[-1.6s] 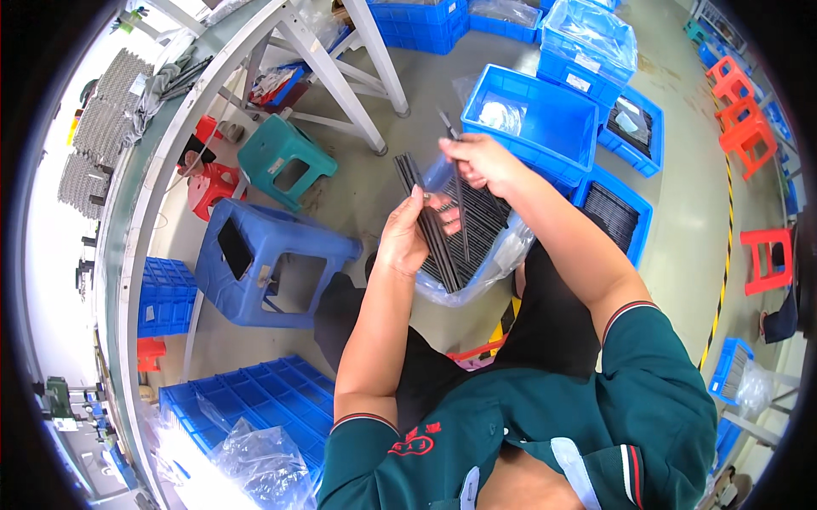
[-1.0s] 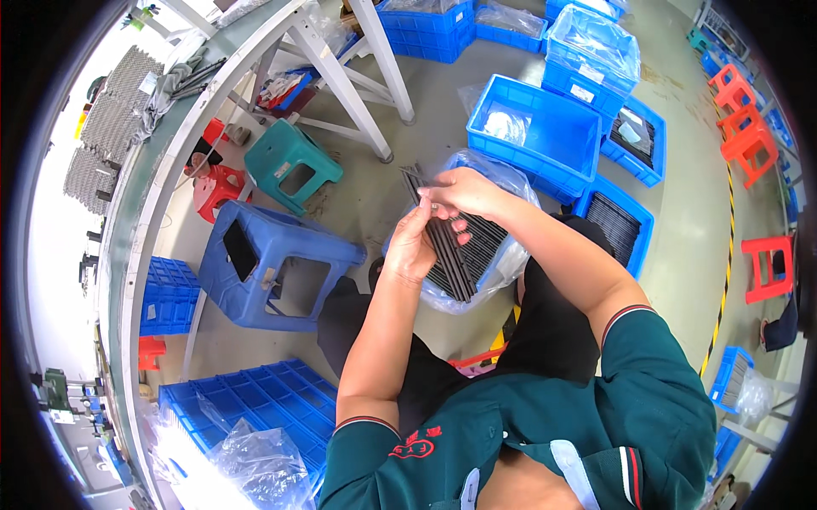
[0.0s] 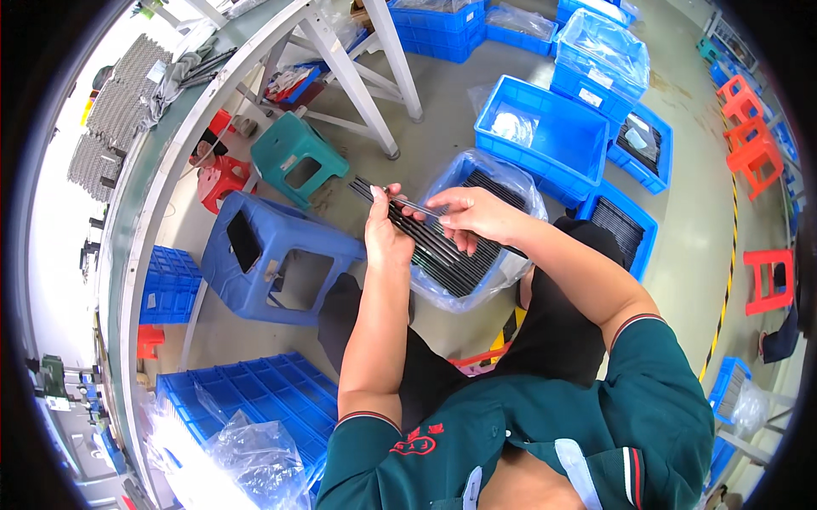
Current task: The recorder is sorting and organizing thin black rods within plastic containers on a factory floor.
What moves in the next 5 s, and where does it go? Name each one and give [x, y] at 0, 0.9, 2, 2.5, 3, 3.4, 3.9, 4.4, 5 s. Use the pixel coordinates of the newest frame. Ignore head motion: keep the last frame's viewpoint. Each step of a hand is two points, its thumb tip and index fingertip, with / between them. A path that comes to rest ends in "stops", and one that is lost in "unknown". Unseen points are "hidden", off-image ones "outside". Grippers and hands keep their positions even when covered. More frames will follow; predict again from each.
bundle of thin black rods: [415, 229] [423, 224] [445, 229] [479, 161] [484, 176] [486, 208] [494, 209] hidden hidden
small metal ring gauge: hidden hidden hidden [365, 198] [344, 222] stops
left hand: [371, 188]/[396, 189] [405, 188]/[419, 201] [429, 188]/[448, 205] [351, 194]/[370, 203] [326, 214]/[354, 229] [319, 219]/[352, 237] [324, 214]/[353, 239] [321, 220]/[354, 235] [328, 217]/[358, 235]
right hand: [446, 219]/[431, 208] [423, 194]/[425, 197] [418, 178]/[429, 191] [458, 121]/[473, 137] [461, 169]/[474, 172] [464, 210]/[478, 203] [474, 219]/[483, 202] [486, 216]/[492, 209] [503, 205]/[506, 200]

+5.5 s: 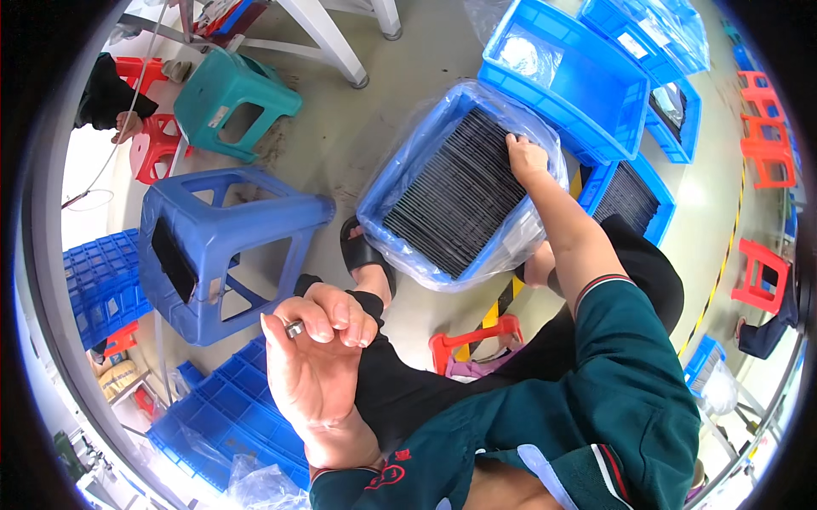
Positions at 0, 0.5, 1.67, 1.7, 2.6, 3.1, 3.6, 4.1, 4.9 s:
bundle of thin black rods: hidden hidden [606, 233] [606, 233] [598, 231] [608, 246] [642, 152] [455, 239] [468, 256]
small metal ring gauge: [294, 329] [294, 333] [430, 197] [428, 195] [397, 208] [387, 201] [365, 189] [293, 207] [340, 205]
left hand: [256, 313]/[319, 340] [254, 316]/[319, 347] [419, 181]/[434, 205] [417, 181]/[431, 204] [387, 193]/[407, 214] [370, 190]/[393, 210] [345, 177]/[380, 194] [270, 209]/[314, 201] [329, 203]/[367, 203]
right hand: [518, 149]/[515, 144] [516, 150]/[519, 148] [616, 251]/[623, 242] [614, 249]/[622, 240] [607, 248]/[607, 245] [597, 249]/[601, 257] [624, 177]/[624, 179] [466, 255]/[476, 253] [458, 270]/[470, 273]

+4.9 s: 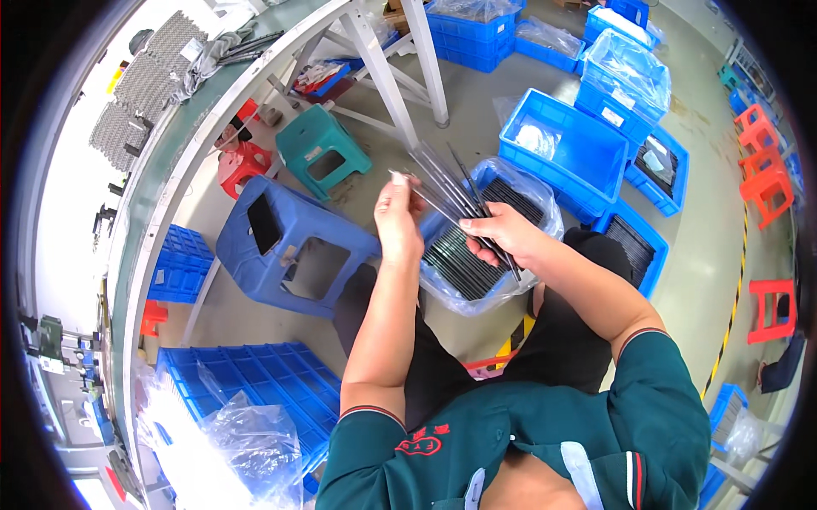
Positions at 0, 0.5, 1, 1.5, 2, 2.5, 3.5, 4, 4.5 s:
bundle of thin black rods: [467, 207] [480, 164] [521, 134] [483, 157] [469, 191] [473, 201] [493, 165] [562, 121] [466, 185]
small bunch of thin black rods: hidden hidden hidden [476, 262] [419, 245] [428, 227] [471, 272] [461, 289] [473, 281]
small metal ring gauge: [405, 180] [430, 189] [490, 230] [481, 218] [391, 191] [408, 186] [482, 210] hidden hidden
left hand: [400, 176]/[418, 183] [430, 185]/[445, 195] [488, 221]/[493, 242] [477, 209]/[488, 225] [385, 185]/[403, 196] [396, 180]/[416, 187] [475, 202]/[483, 223] [478, 226]/[482, 250] [475, 217]/[481, 240]
right hand: [463, 221]/[471, 230] [472, 181]/[479, 184] [500, 132]/[515, 149] [471, 169]/[481, 183] [466, 210]/[472, 209] [464, 218]/[475, 221] [477, 170]/[477, 184] [543, 109]/[547, 125] [457, 204]/[473, 210]

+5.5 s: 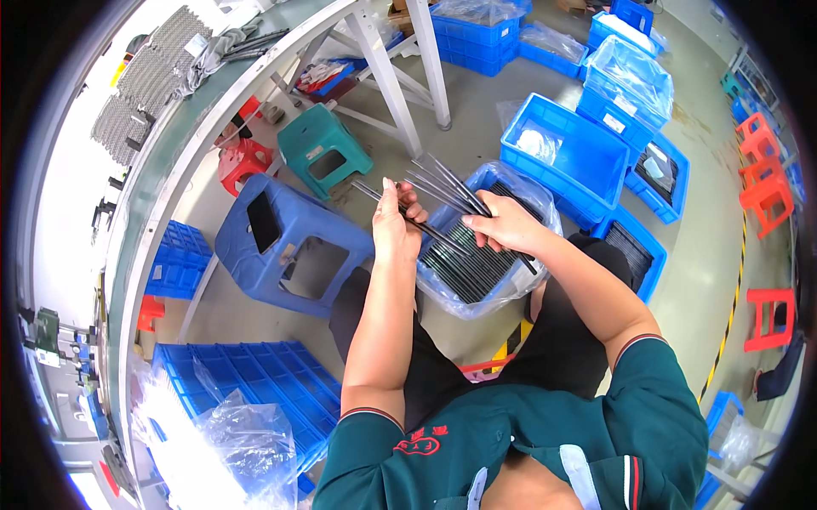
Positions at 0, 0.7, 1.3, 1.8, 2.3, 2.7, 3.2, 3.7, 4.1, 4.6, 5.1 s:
bundle of thin black rods: [472, 207] [483, 211] [479, 211] [477, 211] [477, 212] [485, 196] [478, 196] [491, 179] [487, 198] [486, 204] [481, 213]
small bunch of thin black rods: [415, 223] [435, 224] [435, 217] [439, 212] [438, 213] [436, 228] [429, 258] [431, 231] [434, 217] [429, 223] [427, 215]
small metal ring gauge: [397, 185] hidden hidden hidden hidden [436, 191] [433, 186] [429, 182] [423, 177] [420, 173] [424, 182]
left hand: [384, 180]/[405, 189] [429, 179]/[442, 192] [427, 178]/[442, 190] [421, 176]/[438, 186] [423, 178]/[440, 187] [380, 177]/[444, 189] [415, 182]/[433, 212] [438, 193]/[446, 186] [442, 187]/[443, 189] [403, 176]/[428, 176] [415, 174]/[433, 181]
right hand: [466, 217]/[468, 214] [467, 213]/[476, 224] [462, 214]/[471, 225] [459, 211]/[466, 221] [461, 213]/[471, 226] [472, 204]/[485, 214] [480, 213]/[495, 204] [483, 198]/[499, 194] [471, 204]/[484, 217] [470, 215]/[480, 219] [467, 218]/[474, 225]

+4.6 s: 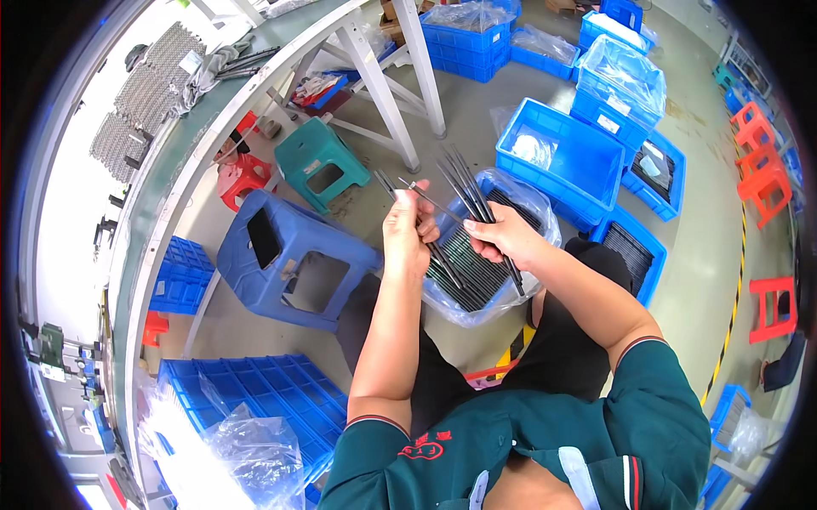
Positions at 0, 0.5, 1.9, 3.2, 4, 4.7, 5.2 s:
bundle of thin black rods: [480, 213] [475, 223] [550, 149] [475, 223] [479, 185] [537, 158] [457, 192]
small bunch of thin black rods: [424, 235] [422, 228] [462, 273] [426, 234] [440, 233] [460, 268] [465, 275]
left hand: [396, 189]/[421, 188] [408, 188]/[426, 193] [458, 220]/[469, 244] [392, 194]/[412, 198] [419, 194]/[435, 207] [458, 216]/[473, 236] [449, 211]/[466, 229]
right hand: [465, 225]/[475, 229] [461, 229]/[468, 235] [533, 124]/[537, 145] [463, 236]/[468, 234] [463, 193]/[471, 198] [521, 136]/[526, 155] [450, 207]/[462, 213]

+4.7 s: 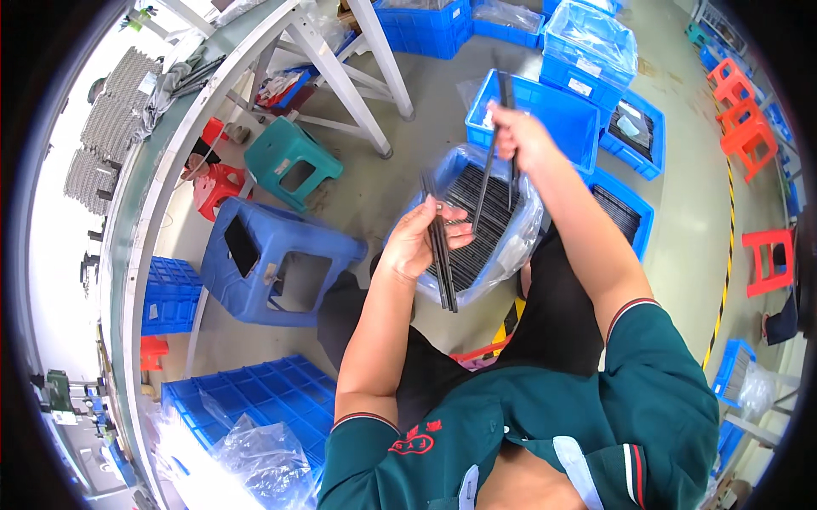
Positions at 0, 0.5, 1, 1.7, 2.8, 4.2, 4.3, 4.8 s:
bundle of thin black rods: [508, 127] [429, 172] [449, 196] [449, 191] [462, 153] [451, 207] [447, 204] [449, 166]
small bunch of thin black rods: [439, 249] [445, 255] [394, 225] [423, 223] [441, 244] [401, 221] [411, 221] [413, 223]
small metal ring gauge: hidden hidden [361, 187] hidden hidden [380, 186] hidden hidden
left hand: [431, 196]/[449, 214] [422, 192]/[441, 208] [350, 185]/[371, 186] [413, 182]/[429, 192] [428, 196]/[448, 212] [368, 183]/[388, 185] [383, 182]/[403, 187] [388, 183]/[408, 194]
right hand: [489, 107]/[496, 126] [423, 187]/[437, 192] [438, 202]/[451, 209] [431, 189]/[438, 198] [446, 140]/[453, 156] [433, 214]/[442, 214] [430, 210]/[437, 212] [431, 171]/[438, 182]

